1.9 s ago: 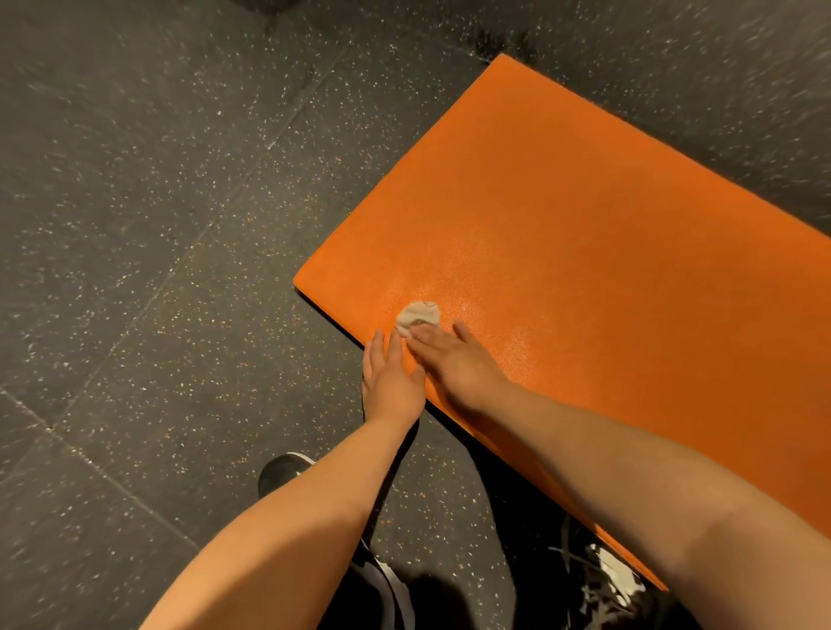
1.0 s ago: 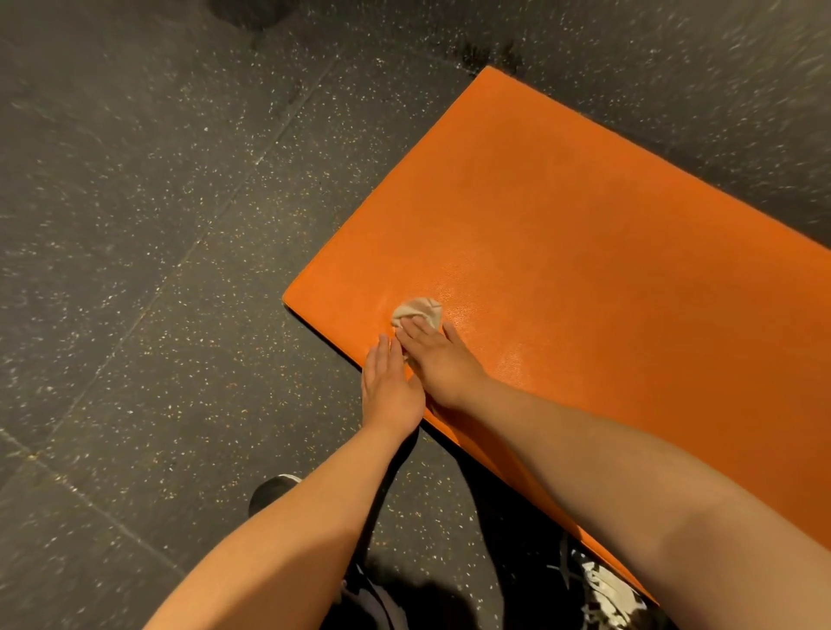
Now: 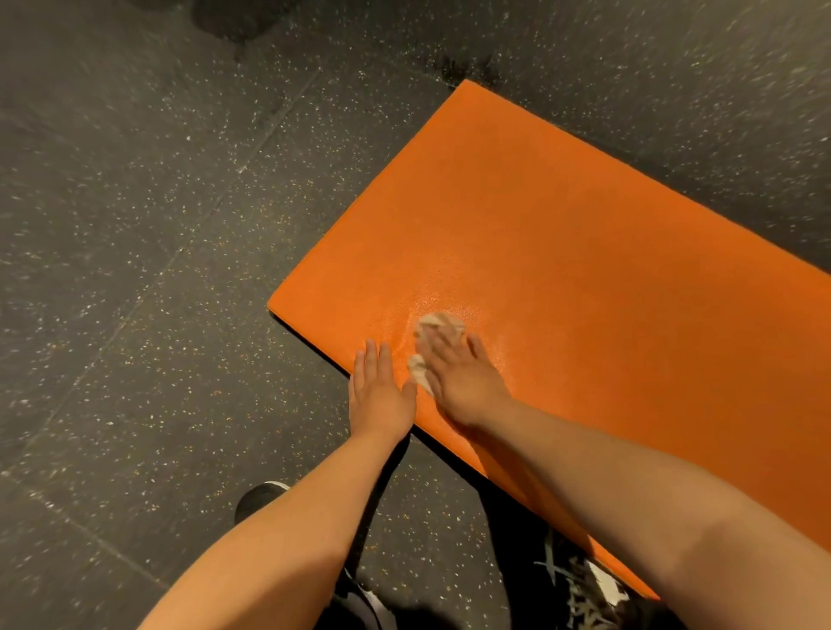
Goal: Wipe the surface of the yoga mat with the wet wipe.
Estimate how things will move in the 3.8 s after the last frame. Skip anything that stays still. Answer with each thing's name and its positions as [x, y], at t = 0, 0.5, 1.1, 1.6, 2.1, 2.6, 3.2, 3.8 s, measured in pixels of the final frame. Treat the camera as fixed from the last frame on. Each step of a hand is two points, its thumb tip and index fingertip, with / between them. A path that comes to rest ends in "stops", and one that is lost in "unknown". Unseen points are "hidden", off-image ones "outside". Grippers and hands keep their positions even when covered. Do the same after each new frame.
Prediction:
white wet wipe: [435, 331] [478, 318] [489, 327] [464, 290] [444, 289] [461, 321] [499, 317] [521, 297]
left hand: [409, 375]/[378, 339] [424, 357]/[407, 320] [428, 360]/[409, 322] [411, 330]/[400, 292] [419, 328]/[409, 291] [436, 348]/[428, 313] [441, 357]/[435, 319] [447, 334]/[441, 301]
right hand: [431, 364]/[426, 328] [461, 346]/[464, 311] [470, 354]/[489, 312] [448, 319]/[451, 283] [427, 320]/[423, 291] [441, 352]/[436, 320] [478, 340]/[480, 306] [492, 316]/[511, 286]

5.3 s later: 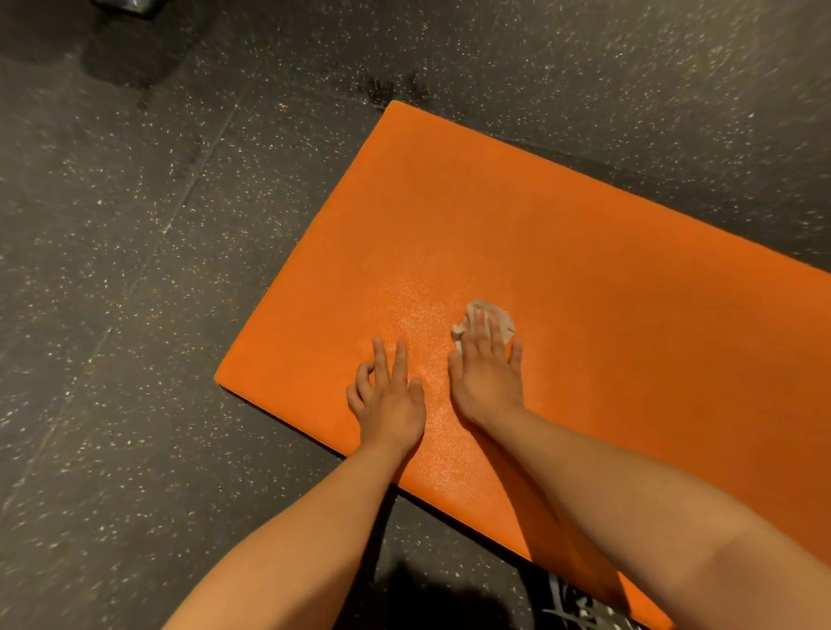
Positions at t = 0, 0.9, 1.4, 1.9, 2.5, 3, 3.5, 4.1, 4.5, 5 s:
white wet wipe: [484, 323] [456, 290] [453, 282] [468, 291] [464, 315] [466, 311] [424, 265] [443, 337] [447, 369] [446, 423]
left hand: [414, 378]/[398, 340] [401, 355]/[395, 321] [401, 356]/[379, 318] [419, 352]/[399, 318] [430, 341]/[419, 304] [432, 327]/[423, 294] [401, 312]/[390, 281] [412, 348]/[400, 321] [461, 374]/[455, 373] [421, 394]/[428, 381]
right hand: [457, 349]/[464, 319] [436, 315]/[437, 281] [434, 305]/[436, 271] [454, 305]/[460, 272] [449, 341]/[452, 304] [449, 334]/[452, 298] [408, 289]/[409, 261] [426, 365]/[426, 328] [450, 400]/[449, 342] [493, 396]/[463, 403]

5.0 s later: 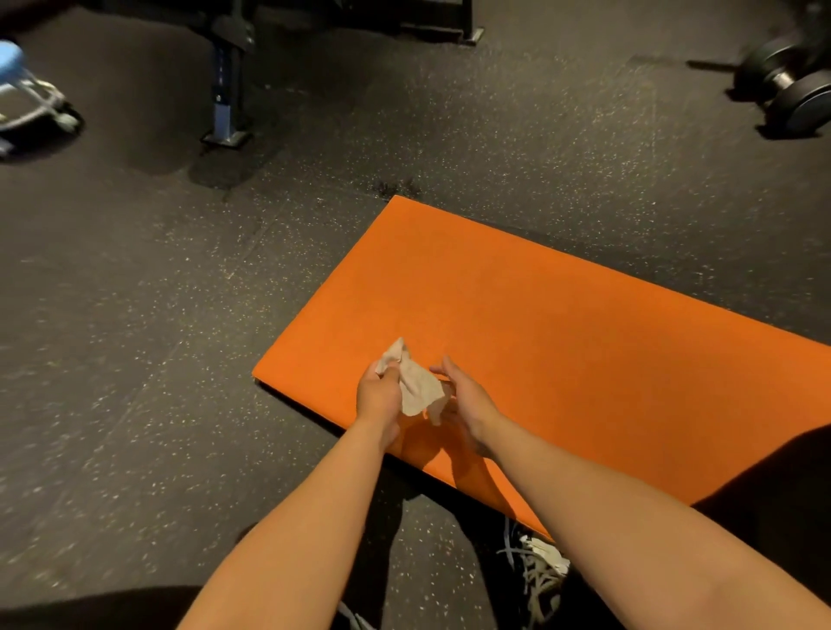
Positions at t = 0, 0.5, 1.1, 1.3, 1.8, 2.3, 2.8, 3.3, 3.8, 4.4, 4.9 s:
white wet wipe: [413, 382] [428, 400] [452, 407] [453, 401] [457, 379] [448, 323] [460, 288] [474, 276] [472, 290] [456, 294] [448, 277]
left hand: [397, 362]/[403, 357] [387, 390]/[387, 380] [417, 397]/[425, 380] [439, 393]/[432, 376] [447, 379]/[441, 378] [445, 328]/[452, 316] [420, 303]/[416, 282] [420, 303]/[416, 282] [421, 307]/[421, 285] [428, 312]/[427, 289] [425, 289]/[425, 271]
right hand: [441, 356]/[425, 368] [460, 387]/[446, 381] [489, 402]/[476, 401] [488, 405]/[466, 401] [489, 379]/[475, 369] [457, 319]/[451, 314] [449, 307]/[442, 284] [465, 294]/[461, 268] [463, 306]/[469, 279] [443, 314]/[442, 289] [440, 295]/[433, 272]

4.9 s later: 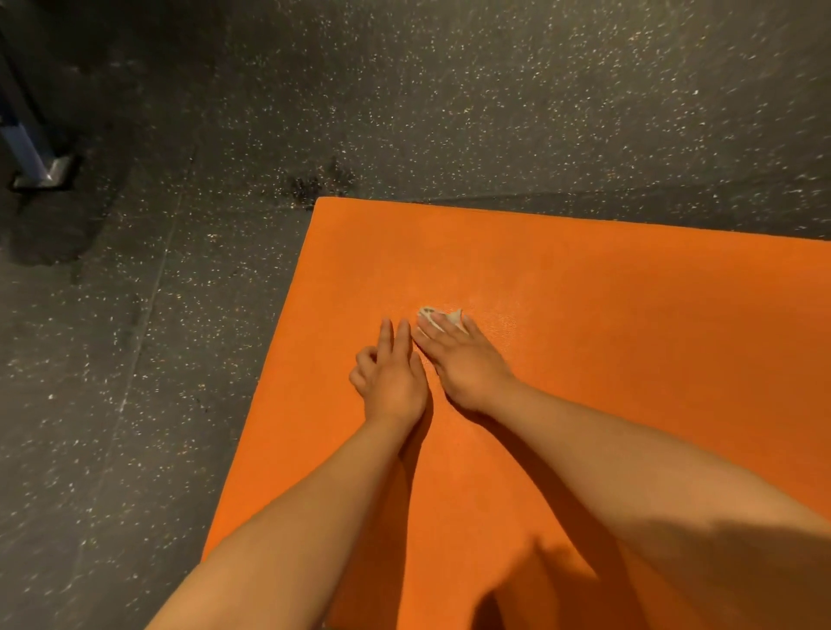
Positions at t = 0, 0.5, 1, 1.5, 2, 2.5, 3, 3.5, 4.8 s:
white wet wipe: [440, 320] [436, 285] [435, 266] [484, 217] [416, 269] [361, 305] [384, 261] [553, 217] outside
orange yoga mat: [526, 461] [526, 461] [526, 461] [526, 461] [526, 461] [469, 430] [554, 481] outside outside
left hand: [412, 352]/[402, 319] [404, 328]/[396, 300] [406, 299]/[399, 275] [418, 281]/[405, 256] [367, 301]/[342, 285] [311, 327]/[298, 300] [309, 340]/[293, 266] unknown
right hand: [436, 352]/[414, 318] [431, 310]/[416, 280] [422, 294]/[416, 262] [461, 239]/[467, 210] [400, 299]/[395, 266] [368, 318]/[355, 293] [382, 272]/[363, 238] [543, 200]/[535, 140] unknown

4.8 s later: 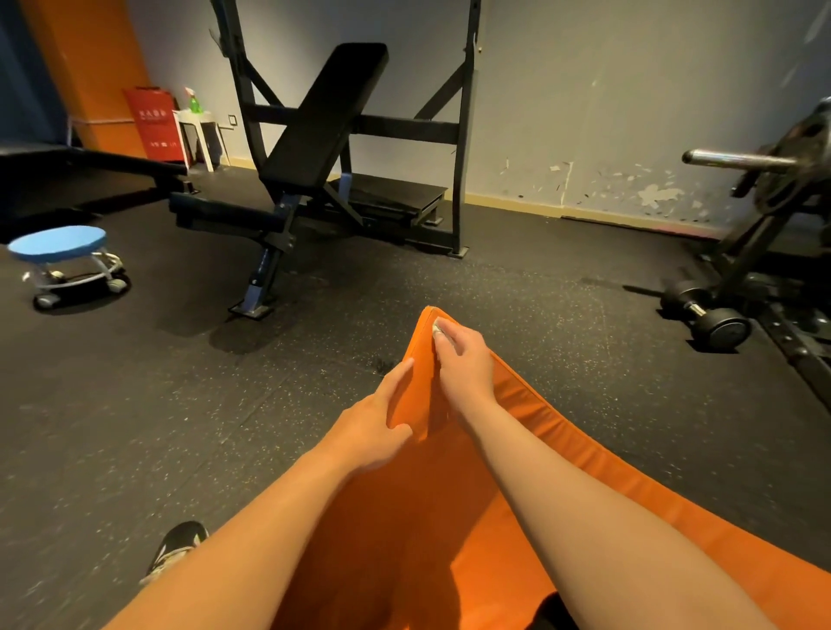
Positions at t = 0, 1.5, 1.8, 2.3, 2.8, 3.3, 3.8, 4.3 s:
white wet wipe: [439, 331] [433, 326] [425, 335] [463, 364] [472, 366] [448, 353] [433, 342] [453, 366]
orange yoga mat: [500, 533] [502, 571] [502, 578] [502, 581] [501, 585] [498, 578] [501, 579] [502, 568]
right hand: [442, 333]/[441, 319] [426, 346]/[421, 317] [423, 351]/[415, 328] [454, 372]/[466, 350] [450, 367]/[467, 345] [428, 363]/[436, 338] [417, 361]/[419, 331] [437, 375]/[447, 350]

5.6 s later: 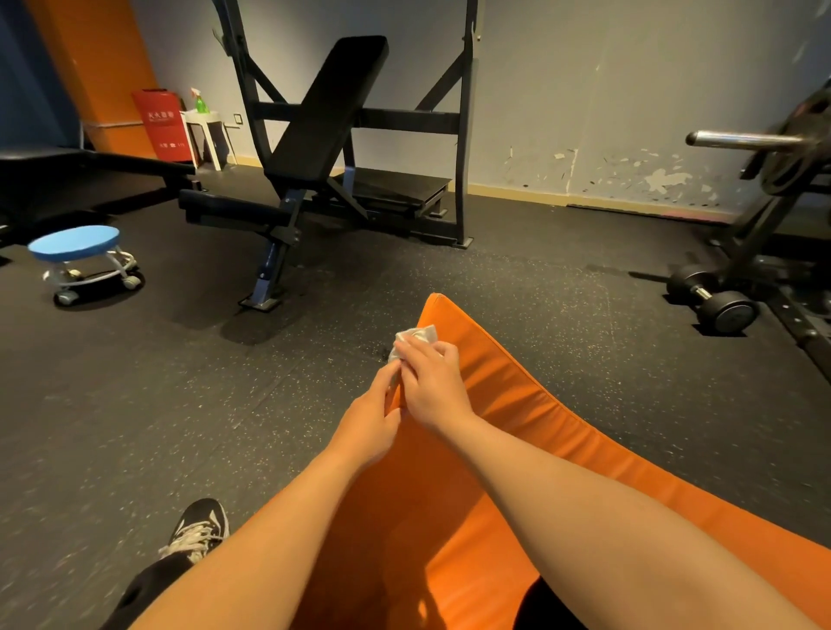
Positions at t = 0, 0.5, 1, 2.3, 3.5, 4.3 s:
white wet wipe: [414, 339] [404, 350] [401, 338] [402, 374] [432, 333] [414, 345]
orange yoga mat: [491, 533] [489, 535] [484, 520] [481, 523] [481, 508] [478, 512]
left hand: [399, 408]/[401, 356] [389, 408]/[392, 363] [395, 388]/[397, 358] [384, 409]/[396, 363] [394, 413]/[407, 366] [392, 400]/[395, 365]
right hand: [405, 359]/[397, 337] [403, 374]/[391, 356] [415, 352]/[414, 324] [404, 369]/[399, 363] [441, 355]/[439, 326] [427, 354]/[423, 325]

